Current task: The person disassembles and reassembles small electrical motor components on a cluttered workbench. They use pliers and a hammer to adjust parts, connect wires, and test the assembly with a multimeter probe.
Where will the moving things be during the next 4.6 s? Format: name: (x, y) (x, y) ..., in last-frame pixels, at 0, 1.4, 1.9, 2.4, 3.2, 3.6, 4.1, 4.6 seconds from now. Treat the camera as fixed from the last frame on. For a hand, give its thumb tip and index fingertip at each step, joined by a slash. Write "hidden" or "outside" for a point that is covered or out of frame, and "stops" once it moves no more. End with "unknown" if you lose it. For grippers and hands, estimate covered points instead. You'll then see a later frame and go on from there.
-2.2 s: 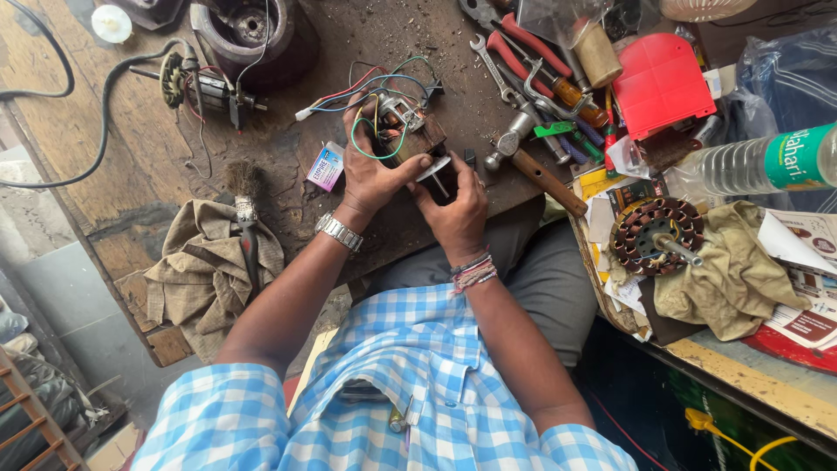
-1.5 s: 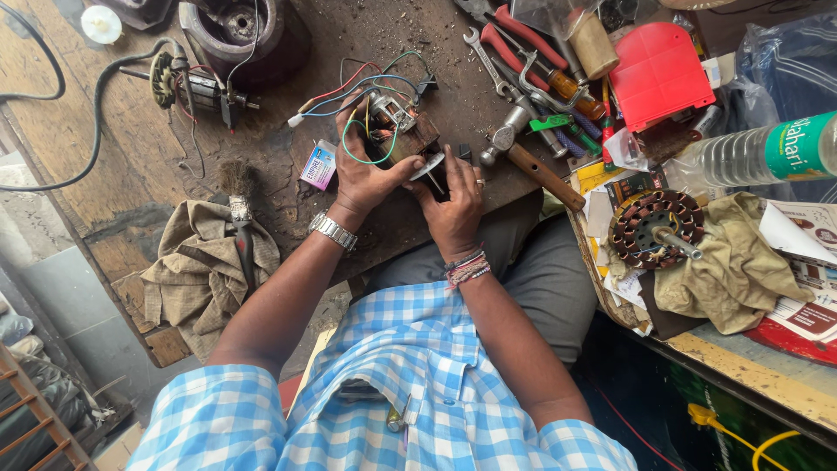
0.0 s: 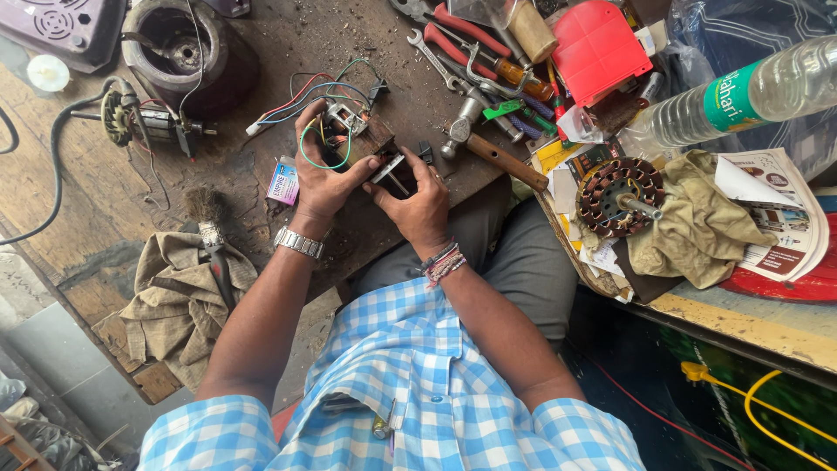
motor stator with coloured wires: (353, 131) (343, 123) (313, 114) (306, 84) (346, 98) (346, 98) (335, 91) (333, 116)
blue and copper armature with white disc: (386, 167) (428, 186) (422, 188) stops
left hand: (378, 160)/(325, 96) (358, 154)/(326, 89) (346, 157)/(292, 83) (332, 103)/(269, 40) (309, 84)/(336, 68) (310, 80)/(337, 62) (330, 101)/(288, 48) (349, 149)/(317, 87)
right hand: (366, 188)/(403, 148) (428, 215)/(456, 186) (426, 217)/(454, 185) stops

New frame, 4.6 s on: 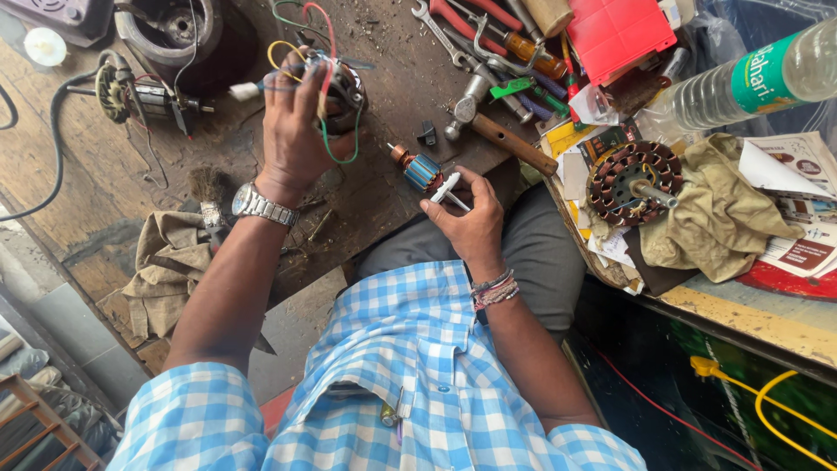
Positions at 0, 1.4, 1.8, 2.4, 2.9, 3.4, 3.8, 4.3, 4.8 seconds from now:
motor stator with coloured wires: (336, 94) (354, 87) (351, 87) (347, 94) (344, 94) (343, 83) stops
blue and copper armature with white disc: (422, 173) (403, 200) (370, 187) stops
green-handled screwdriver: (549, 101) (549, 101) (549, 101) (549, 101) (549, 101) (549, 101) (549, 101) (553, 95) (380, 110)
left hand: (353, 129)/(318, 63) (345, 89)/(316, 47) (337, 85)/(312, 42) (336, 95)/(307, 53) (320, 85)/(308, 48) (310, 62)/(323, 51) (294, 54)/(330, 45) (300, 54)/(333, 45) (304, 56)/(322, 50)
right hand: (424, 202)/(457, 167) (406, 237)/(413, 183) (371, 229)/(374, 183) (470, 171)/(484, 151) (555, 99)/(555, 95) (568, 104)/(574, 102) (557, 113)/(573, 97) (566, 105)/(585, 92) (388, 134)/(395, 115)

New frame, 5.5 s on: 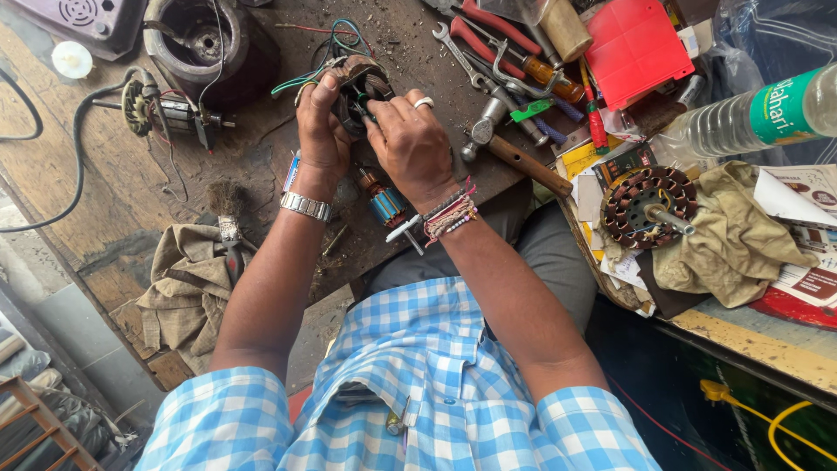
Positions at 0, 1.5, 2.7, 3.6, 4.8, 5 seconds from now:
motor stator with coloured wires: (356, 92) (378, 107) (284, 93) stops
green-handled screwdriver: (369, 119) (518, 168) (565, 125) (536, 83) stops
left hand: (325, 74)/(338, 67) (382, 144)/(375, 77) (318, 132)/(259, 70) (196, 162)/(192, 152) (336, 154)/(337, 150) (320, 162)/(313, 167)
right hand: (366, 122)/(369, 102) (520, 177)/(532, 168) (562, 140)/(579, 136) (468, 199)/(471, 189) (599, 292)/(604, 270) (550, 287)/(552, 272)

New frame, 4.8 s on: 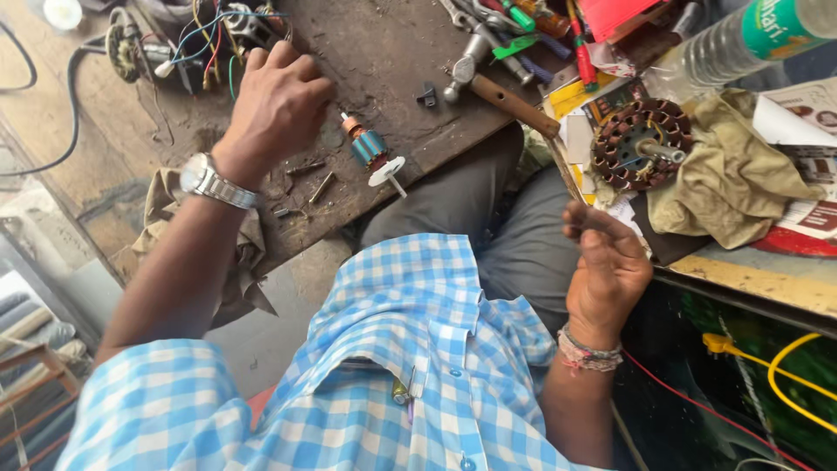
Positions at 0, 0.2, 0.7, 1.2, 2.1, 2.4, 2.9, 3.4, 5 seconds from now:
left hand: (324, 106)/(325, 101) (311, 119)/(304, 124) (321, 119)/(309, 130) (392, 81)/(384, 84) (324, 46)/(330, 39) (339, 43)/(346, 26) (324, 13)/outside (359, 60)/(359, 67) outside
right hand: (589, 232)/(594, 210) (541, 235)/(544, 220) (537, 232)/(539, 218) (537, 239)/(539, 225) (539, 238)/(540, 225) (536, 235)/(537, 223) (531, 244)/(534, 231) (526, 244)/(529, 231) unknown

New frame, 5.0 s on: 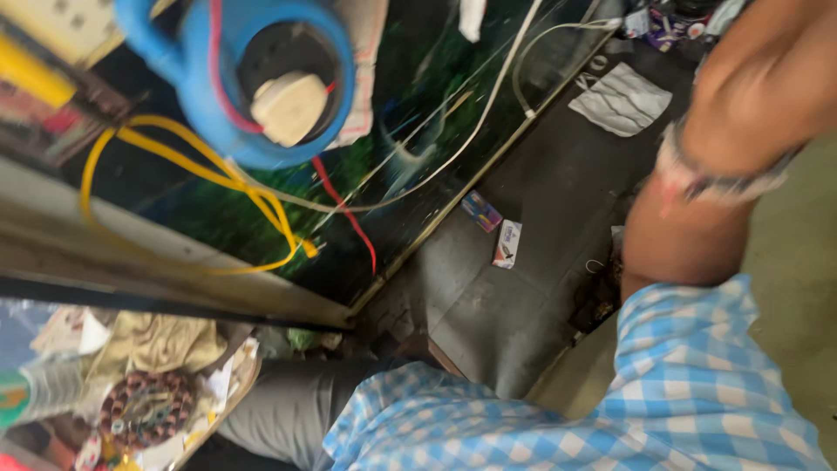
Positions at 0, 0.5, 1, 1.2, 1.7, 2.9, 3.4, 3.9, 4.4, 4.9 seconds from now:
blue and grey extension cord reel: (262, 76) (262, 76) (262, 76) (262, 76) (285, 75) (156, 140) (172, 135) (181, 111) stops
round metal disc with screws stuck on: hidden hidden hidden hidden hidden hidden (315, 77) (321, 73) (345, 40) (345, 32)
clump of screws and small metal parts: hidden hidden hidden hidden hidden (277, 89) (336, 140) (343, 129) (333, 118) (335, 115)
left hand: (175, 263)/(83, 211) (161, 159)/(58, 73) (112, 96)/(16, 18) (73, 79)/outside (265, 284)/(237, 285) (326, 192)/(249, 122) (240, 98)/(285, 61) (250, 75)/(318, 56) (253, 73)/(314, 52) (253, 75)/(312, 50)

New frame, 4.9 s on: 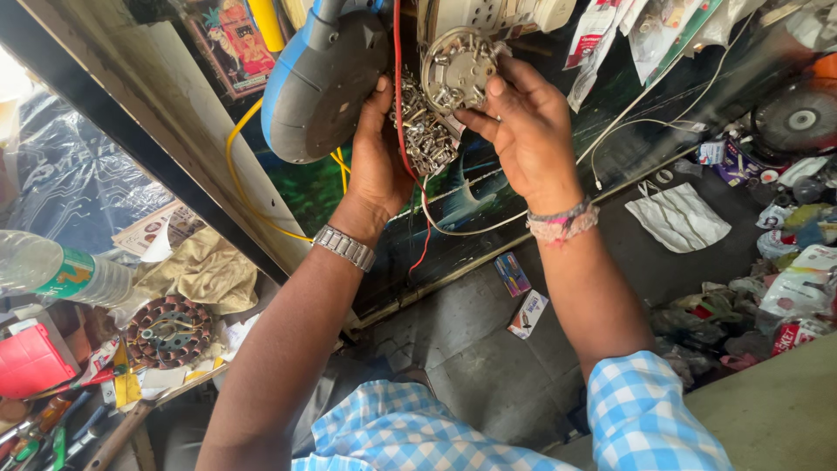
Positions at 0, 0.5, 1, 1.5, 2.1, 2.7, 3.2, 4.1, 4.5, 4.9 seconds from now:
round metal disc with screws stuck on: (463, 71) (456, 68) (464, 59) (468, 64) (455, 79) (443, 82) stops
left hand: (377, 81)/(427, 78) (377, 81)/(430, 83) (378, 81)/(429, 80) (381, 82)/(438, 84) (392, 85)/(440, 86) stops
right hand: (499, 80)/(485, 55) (491, 69)/(476, 46) (500, 68)/(488, 33) (500, 76)/(500, 36) (454, 108)/(462, 77) (472, 152)/(473, 130) (458, 150)/(468, 137) (476, 141)/(457, 130) (470, 147)/(460, 138) (467, 140)/(476, 136)

